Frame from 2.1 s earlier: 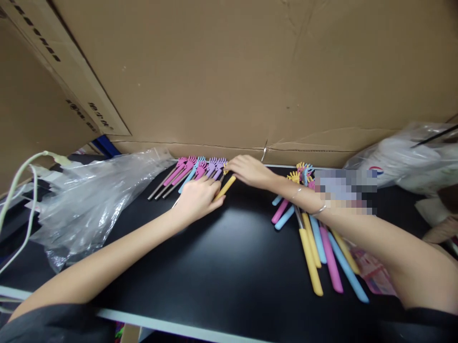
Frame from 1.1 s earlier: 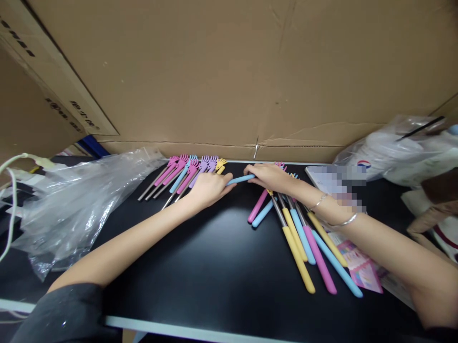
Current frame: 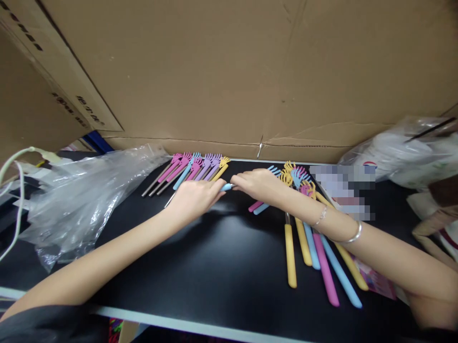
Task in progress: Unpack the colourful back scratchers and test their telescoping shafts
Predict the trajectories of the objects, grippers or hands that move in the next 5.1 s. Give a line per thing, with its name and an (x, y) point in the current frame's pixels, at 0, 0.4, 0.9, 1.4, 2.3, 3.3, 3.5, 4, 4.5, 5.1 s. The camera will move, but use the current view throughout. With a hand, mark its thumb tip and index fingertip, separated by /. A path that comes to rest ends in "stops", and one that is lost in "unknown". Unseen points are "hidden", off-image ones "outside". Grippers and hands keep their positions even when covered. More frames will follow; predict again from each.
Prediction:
blue back scratcher: (240, 184) (292, 164) (227, 179) (229, 169) (230, 176) stops
pink back scratcher: (259, 203) (259, 203) (259, 203) (276, 192) (247, 171) (238, 184) (245, 178) (242, 166) (240, 176) (240, 176)
yellow back scratcher: (288, 229) (288, 229) (288, 229) (288, 229) (288, 229) (288, 229) (288, 229) (293, 224) (269, 198) (286, 185)
left hand: (221, 191)/(215, 187) (171, 197)/(168, 206) (226, 187)/(227, 178) (239, 176)/(234, 168) (230, 180)/(223, 173) (229, 191)/(223, 188) (240, 184)/(239, 175) (260, 190)/(254, 187) (257, 202)/(246, 204) (192, 205)/(187, 204)
right hand: (234, 184)/(239, 184) (278, 168)/(281, 174) (230, 173)/(226, 172) (283, 187)/(272, 189) (274, 169)/(261, 161) (240, 176)/(239, 177) (244, 173)/(241, 169) (286, 194)/(282, 195) (269, 194)/(272, 192) (292, 183)/(288, 184)

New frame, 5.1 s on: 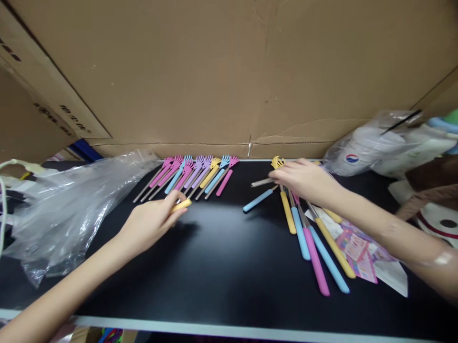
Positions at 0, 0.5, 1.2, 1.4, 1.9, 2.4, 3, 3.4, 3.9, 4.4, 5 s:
yellow back scratcher: (268, 181) (240, 177) (243, 165) (238, 174) stops
blue back scratcher: (270, 191) (270, 191) (270, 191) (270, 192) (242, 197) (228, 196) (234, 189) (269, 175) (275, 173) (246, 177) (255, 167)
yellow back scratcher: (284, 197) (284, 197) (284, 197) (284, 197) (284, 203) (279, 206) stops
yellow back scratcher: hidden hidden hidden hidden (282, 191) (276, 187) (282, 188) (287, 189) (292, 190) stops
left hand: (184, 208)/(179, 207) (243, 184)/(242, 179) (260, 182)/(255, 178) (263, 196)/(259, 189) (232, 201)/(229, 196) (217, 204)/(215, 197) (226, 199)/(224, 193) (257, 190)/(253, 206) (224, 197)/(222, 207) (252, 176)/(248, 169) (270, 184)/(257, 177)
right hand: (279, 180)/(277, 181) (254, 171)/(247, 167) (282, 182)/(279, 183) (285, 181)/(282, 184) (281, 183)/(282, 191) (272, 183)/(267, 180) (253, 189)/(250, 182) (263, 165)/(261, 181) (273, 157)/(277, 166) (246, 173)/(249, 172) (303, 193)/(309, 188)

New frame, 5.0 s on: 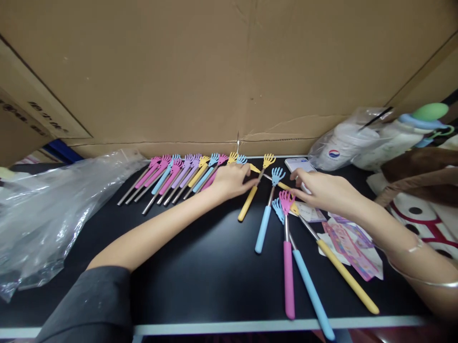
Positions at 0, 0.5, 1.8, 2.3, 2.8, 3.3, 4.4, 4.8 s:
blue back scratcher: (240, 163) (237, 174) stops
blue back scratcher: (268, 210) (260, 210) (280, 177) (269, 197) (221, 215) (236, 191) (304, 287) (311, 158)
yellow back scratcher: (255, 189) (257, 200) (276, 181) (269, 203) (218, 217) (234, 207) stops
yellow back scratcher: (279, 185) (279, 185) (282, 182) (265, 194) (233, 213) stops
yellow back scratcher: (321, 244) (314, 248) (289, 284) (197, 269) (147, 255) (165, 228) stops
blue back scratcher: (297, 253) (307, 262) (293, 293) (197, 280) (146, 264) (171, 237) (185, 238) (185, 238)
pink back scratcher: (288, 246) (288, 246) (279, 291) (185, 300) (141, 281) (156, 257) stops
left hand: (258, 180)/(246, 173) (267, 206)/(264, 183) (296, 319)/(282, 280) (188, 282)/(199, 277) (147, 260)/(153, 252) (179, 236)/(179, 219) (243, 278)/(212, 308) (204, 201)/(199, 211)
right hand: (289, 187)/(294, 182) (303, 255)/(300, 238) (281, 184)/(282, 180) (267, 203)/(268, 201) (221, 225)/(224, 216) (236, 194)/(235, 195) (314, 295)/(303, 303) (283, 156)/(299, 164)

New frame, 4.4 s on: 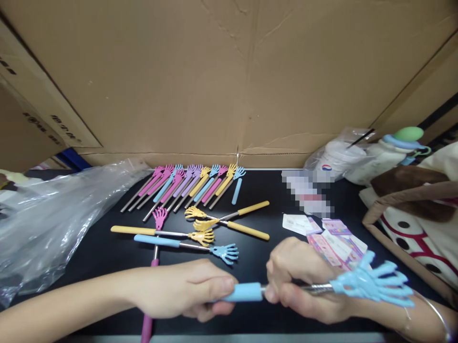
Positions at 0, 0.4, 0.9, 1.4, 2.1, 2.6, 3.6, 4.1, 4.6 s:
blue back scratcher: (290, 290) (300, 173) (255, 174) (254, 183) (246, 179) (250, 171) stops
yellow back scratcher: (236, 213) (236, 213) (236, 213) (236, 213) (242, 213) (213, 206) (265, 200) (252, 195) (256, 184)
left hand: (236, 282)/(207, 312) (203, 210)/(197, 220) (246, 180)/(246, 173) (256, 184)/(258, 172) (249, 191)/(243, 189) (209, 205)/(200, 209) (261, 201)/(262, 208) (252, 190)/(253, 197) (251, 189)/(254, 186)
right hand: (296, 294)/(290, 307) (276, 170)/(291, 178) (243, 167)/(252, 179) (256, 172)/(260, 177) (250, 211)/(251, 207) (309, 215)/(306, 212) (318, 196)/(317, 195) (285, 189)/(278, 181) (258, 184)/(258, 182)

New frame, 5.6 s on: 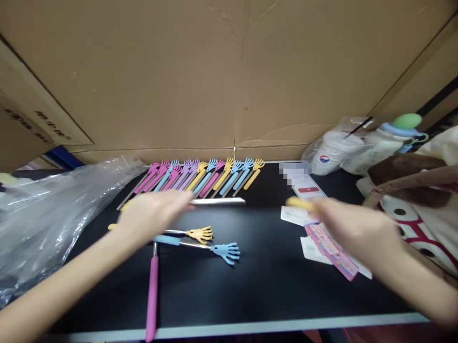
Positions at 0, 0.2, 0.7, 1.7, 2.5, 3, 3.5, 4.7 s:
yellow back scratcher: (188, 202) (189, 198) (274, 194) (257, 183) stops
yellow back scratcher: (165, 232) (165, 232) (165, 232) (165, 232) (249, 201) (299, 223) (279, 208) (388, 198)
left hand: (190, 205)/(181, 211) (192, 197)/(193, 197) (266, 188)/(269, 189) (204, 205)/(204, 203) (247, 205)/(249, 195) (255, 243)/(242, 258) (247, 221)/(245, 230) (199, 232)/(193, 244)

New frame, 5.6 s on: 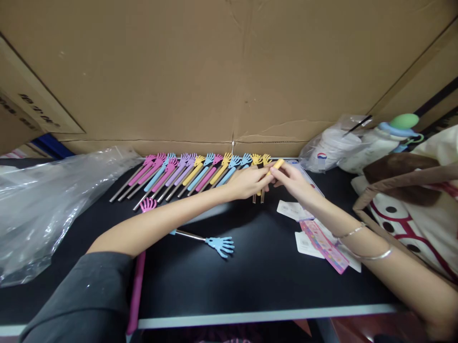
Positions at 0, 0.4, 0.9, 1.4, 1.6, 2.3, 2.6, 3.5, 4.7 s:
blue back scratcher: (180, 232) (180, 232) (180, 232) (180, 232) (180, 232) (239, 230) (355, 195) (271, 176) (271, 178)
left hand: (274, 176)/(270, 182) (263, 202)/(267, 190) (255, 194)/(257, 181) (247, 190)/(254, 181) (209, 213)/(215, 203) (229, 234)/(218, 227) (150, 202)/(149, 203) (179, 208)/(176, 203) (152, 244)/(147, 245)
right hand: (269, 169)/(266, 170) (270, 169)/(273, 161) (269, 184)/(269, 176) (264, 177)/(259, 173) (264, 187)/(259, 186) (231, 230)/(237, 231) (330, 194)/(327, 194) (275, 180)/(265, 181) (282, 164)/(285, 168)

